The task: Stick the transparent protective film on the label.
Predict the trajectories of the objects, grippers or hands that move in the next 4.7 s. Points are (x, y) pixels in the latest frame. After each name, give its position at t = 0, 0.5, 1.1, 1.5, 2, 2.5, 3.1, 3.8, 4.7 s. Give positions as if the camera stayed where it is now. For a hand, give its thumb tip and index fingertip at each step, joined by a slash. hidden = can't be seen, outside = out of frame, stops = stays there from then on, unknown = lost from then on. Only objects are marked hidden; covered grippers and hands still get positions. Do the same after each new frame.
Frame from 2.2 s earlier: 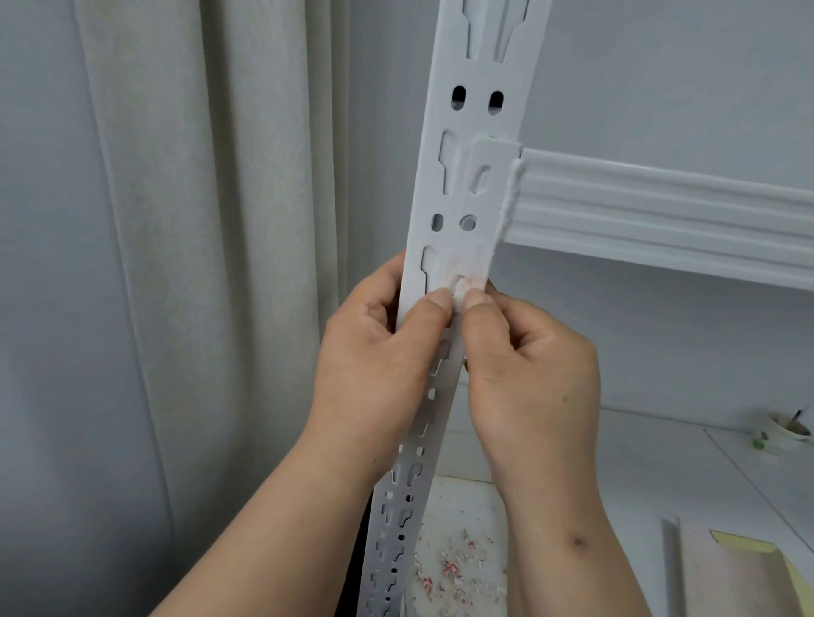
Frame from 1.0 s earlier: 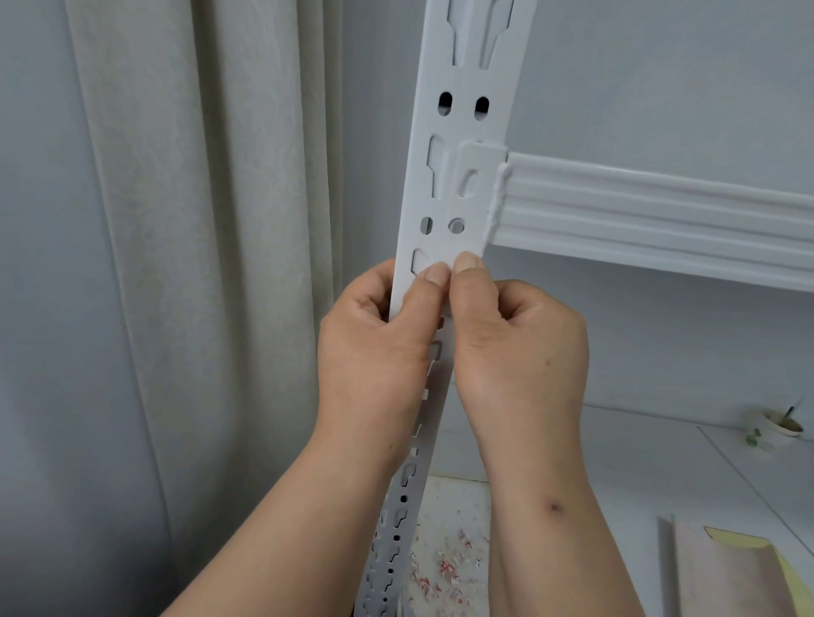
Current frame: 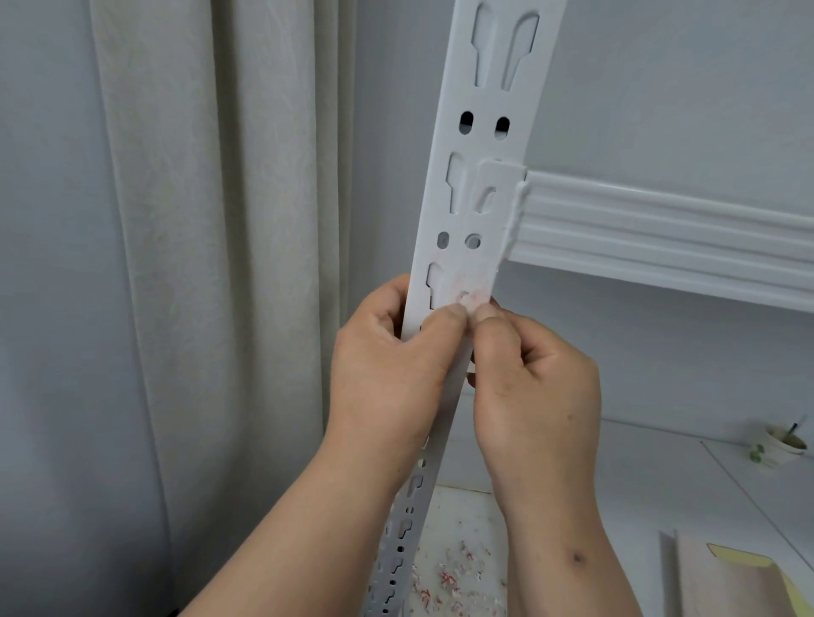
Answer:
left hand: (471, 296)/(476, 293) (461, 284)/(472, 286) (463, 280)/(473, 301) (456, 287)/(471, 301) (453, 301)/(470, 288) (450, 304)/(469, 288) stops
right hand: (481, 298)/(469, 370) (483, 270)/(481, 356) (474, 298)/(478, 370) (483, 286)/(489, 374) (477, 305)/(476, 386) (472, 298)/(470, 375) (469, 296)/(473, 377) (470, 287)/(469, 367) (486, 277)/(478, 371)

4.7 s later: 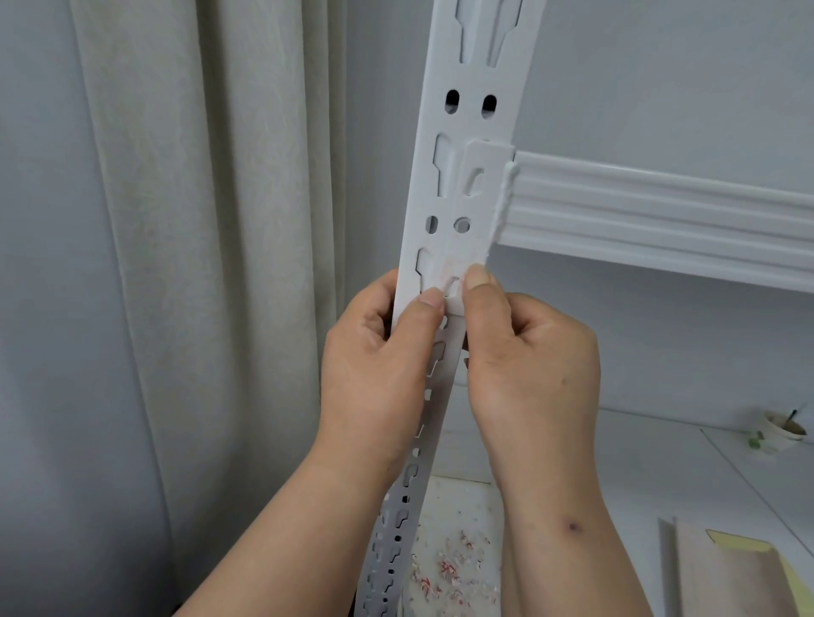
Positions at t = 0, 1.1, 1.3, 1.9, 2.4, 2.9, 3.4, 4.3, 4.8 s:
right hand: (477, 262)/(469, 357) (463, 277)/(467, 370) (461, 282)/(464, 367) (460, 273)/(457, 360) (461, 279)/(464, 365) (465, 278)/(460, 363) (461, 268)/(455, 356) stops

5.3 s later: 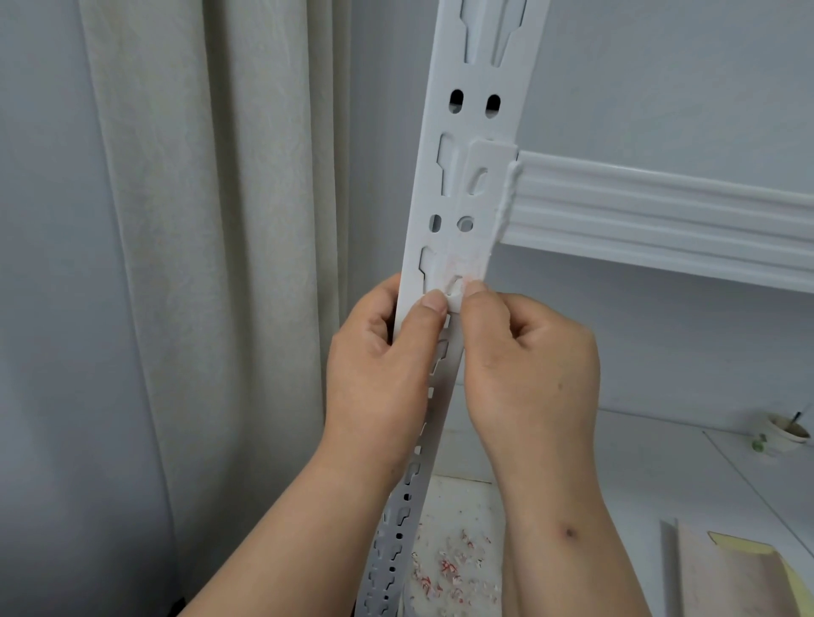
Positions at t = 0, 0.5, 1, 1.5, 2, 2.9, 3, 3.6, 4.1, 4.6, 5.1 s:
small transparent protective film: (462, 280) (464, 283) (463, 282) (467, 293) (472, 335) (473, 426) (470, 433) (452, 438) (456, 424) (467, 419) (482, 418)
left hand: (440, 295)/(459, 280) (440, 293)/(459, 278) (437, 293)/(454, 282) (437, 294)/(454, 279) (401, 367)/(374, 313) (489, 425)/(471, 426) (488, 430)/(468, 425) (469, 442)/(451, 463) (457, 408)/(468, 449) (461, 407)/(471, 469) (480, 403)/(468, 457)
right hand: (467, 272)/(459, 353) (468, 283)/(468, 365) (464, 279)/(457, 356) (464, 296)/(443, 342) (446, 328)/(464, 285) (476, 425)/(500, 413) (471, 431)/(496, 417) (460, 450)/(450, 460) (444, 446)/(451, 433) (469, 430)/(460, 419) (513, 403)/(503, 459)

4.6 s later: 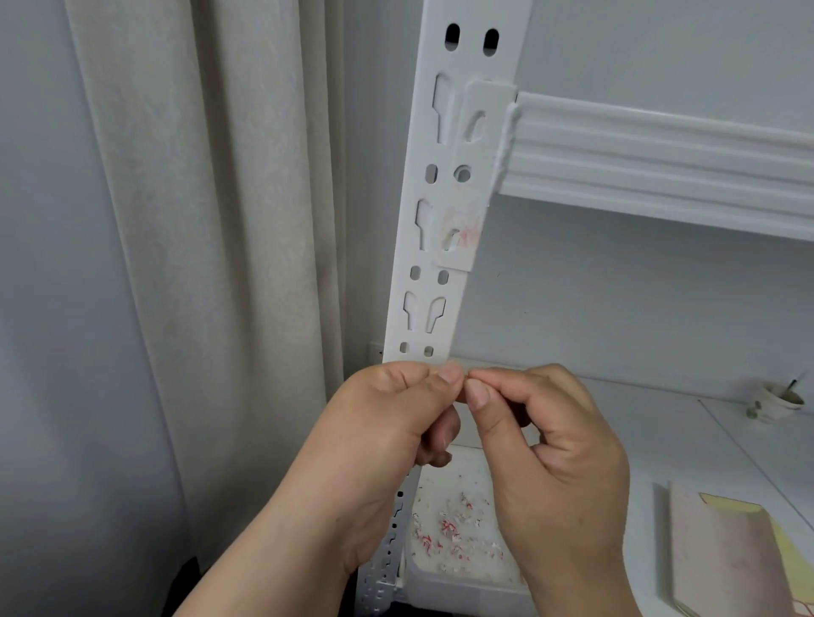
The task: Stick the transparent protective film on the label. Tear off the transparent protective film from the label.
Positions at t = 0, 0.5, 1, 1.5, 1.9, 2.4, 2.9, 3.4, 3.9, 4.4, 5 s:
small transparent protective film: (464, 375) (479, 374) (426, 275) (458, 233) stops
left hand: (459, 365)/(468, 423) (477, 359)/(465, 411) (430, 283)/(419, 275) (441, 242)/(434, 167) (445, 240)/(428, 170) (453, 215)/(438, 177) (455, 218)/(450, 180) (449, 221)/(443, 174) (446, 231)/(447, 169) stops
right hand: (466, 385)/(457, 375) (510, 361)/(499, 417) (487, 356)/(473, 360) (466, 219)/(450, 191) (462, 240)/(440, 194) (474, 221)/(443, 222) (470, 226)/(444, 213) (464, 230)/(449, 202) (469, 231)/(446, 213) (471, 233)/(444, 226) (469, 234)/(446, 221)

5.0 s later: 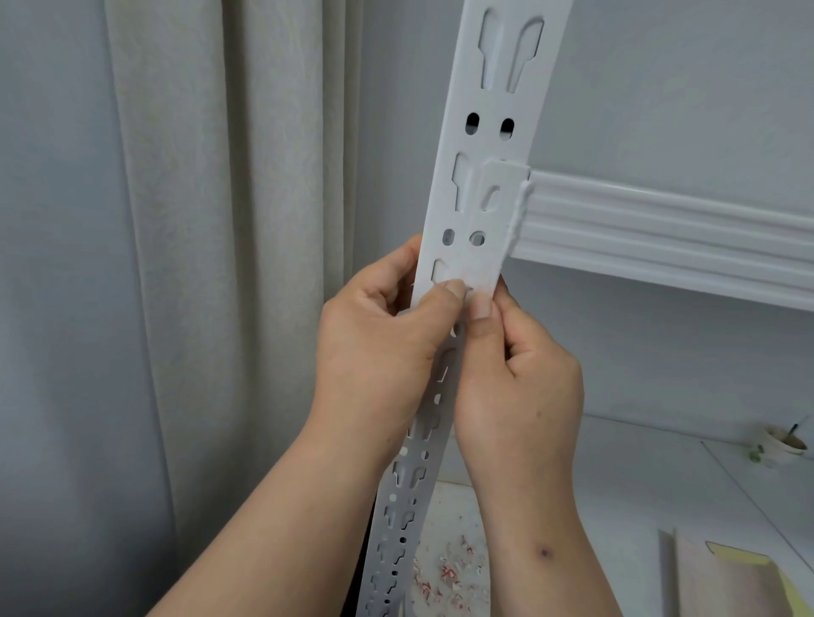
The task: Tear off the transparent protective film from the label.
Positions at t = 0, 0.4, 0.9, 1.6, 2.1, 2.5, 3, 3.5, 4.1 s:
left hand: (462, 285)/(459, 230) (465, 286)/(465, 231) (460, 306)/(453, 236) (465, 295)/(444, 234) (459, 291)/(455, 233) (458, 293)/(448, 236) (449, 289)/(456, 233) (454, 279)/(458, 231) (458, 278)/(464, 229)
right hand: (483, 291)/(459, 275) (483, 292)/(466, 263) (479, 287)/(456, 267) (487, 294)/(457, 288) (496, 287)/(455, 285) (479, 301)/(456, 263) (479, 288)/(439, 295) (490, 292)/(477, 360) (484, 295)/(471, 359)

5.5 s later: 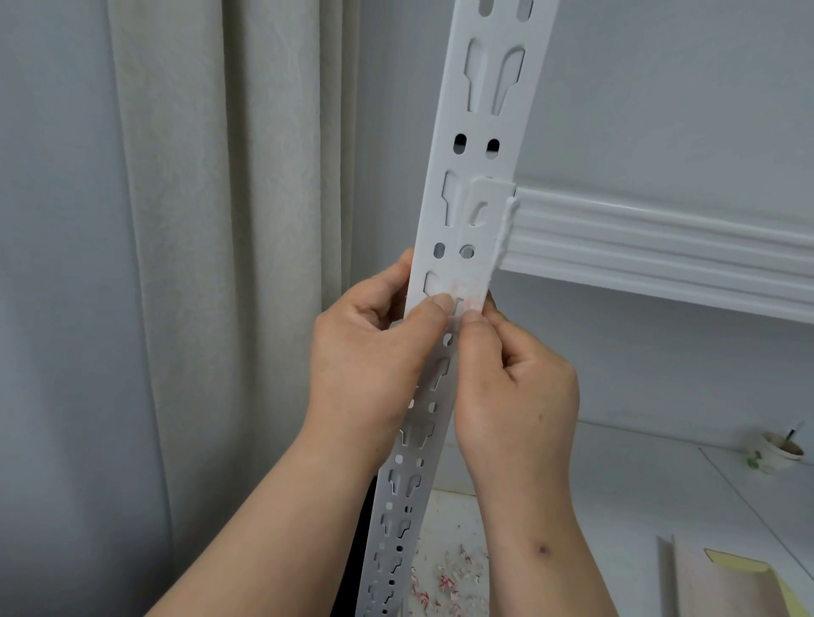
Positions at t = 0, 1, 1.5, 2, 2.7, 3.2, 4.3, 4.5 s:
small transparent protective film: (464, 304) (405, 360) (459, 384) (462, 392) (440, 371) (415, 357) (468, 369) hidden
left hand: (450, 301)/(449, 251) (395, 351)/(411, 361) (445, 386)/(453, 375) (458, 401)/(461, 386) (431, 369)/(444, 388) (415, 344)/(427, 379) (460, 372)/(478, 393) (517, 463)/(541, 443)
right hand: (472, 307)/(438, 315) (483, 371)/(470, 388) (478, 399)/(471, 405) (466, 396)/(456, 402) (505, 388)/(475, 364) (472, 312)/(472, 294) (500, 386)/(491, 403) (523, 443)/(504, 436)

